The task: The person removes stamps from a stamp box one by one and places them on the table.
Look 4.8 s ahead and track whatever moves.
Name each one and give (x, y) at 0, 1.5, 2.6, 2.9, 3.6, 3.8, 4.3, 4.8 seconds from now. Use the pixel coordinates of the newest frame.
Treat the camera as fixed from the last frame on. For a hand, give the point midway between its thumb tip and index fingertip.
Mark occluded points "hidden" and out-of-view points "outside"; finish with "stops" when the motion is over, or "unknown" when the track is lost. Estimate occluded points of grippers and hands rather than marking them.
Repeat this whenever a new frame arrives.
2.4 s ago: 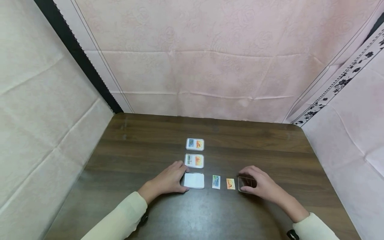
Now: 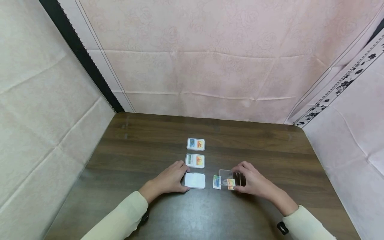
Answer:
clear plastic lid: (230, 178) (199, 179) (194, 179) stops
right hand: (232, 180) (202, 180) (196, 180) stops

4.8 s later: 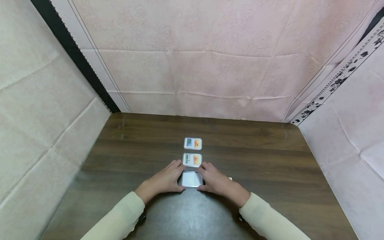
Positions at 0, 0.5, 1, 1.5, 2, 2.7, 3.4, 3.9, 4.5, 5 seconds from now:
left hand: (185, 180) (185, 180) (185, 180) (186, 180) (185, 172) (184, 160) stops
right hand: (195, 180) (195, 181) (195, 181) (195, 180) (196, 173) (196, 161) stops

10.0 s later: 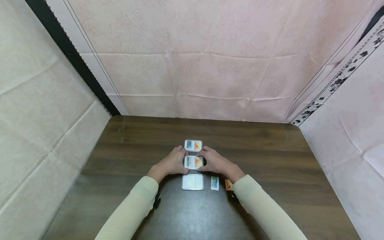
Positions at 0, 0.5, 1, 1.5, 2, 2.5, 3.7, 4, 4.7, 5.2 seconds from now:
clear plastic lid: (194, 162) (193, 162) (194, 162) (194, 162) (196, 160) (202, 160) (231, 160) (236, 161) (247, 163) (247, 163)
right hand: (195, 163) (195, 163) (195, 163) (195, 163) (198, 162) (204, 162) (233, 161) (238, 162) (249, 164) (248, 164)

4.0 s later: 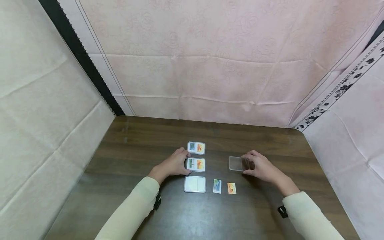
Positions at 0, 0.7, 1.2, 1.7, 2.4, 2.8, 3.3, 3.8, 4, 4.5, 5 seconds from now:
clear plastic lid: (239, 164) (250, 167) stops
right hand: (241, 165) (251, 168) (251, 167) (250, 166) (235, 160) (220, 159) (207, 159) (201, 163) stops

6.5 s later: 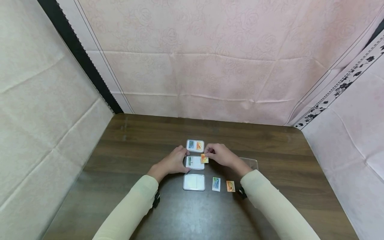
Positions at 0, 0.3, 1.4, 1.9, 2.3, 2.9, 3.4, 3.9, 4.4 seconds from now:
orange stamp: (205, 159) (209, 157) (227, 162) (229, 164) (230, 164) (230, 165) (230, 165) (230, 165) hidden
right hand: (204, 155) (209, 154) (228, 158) (229, 161) (229, 161) (229, 162) (227, 159) (219, 158) (206, 159)

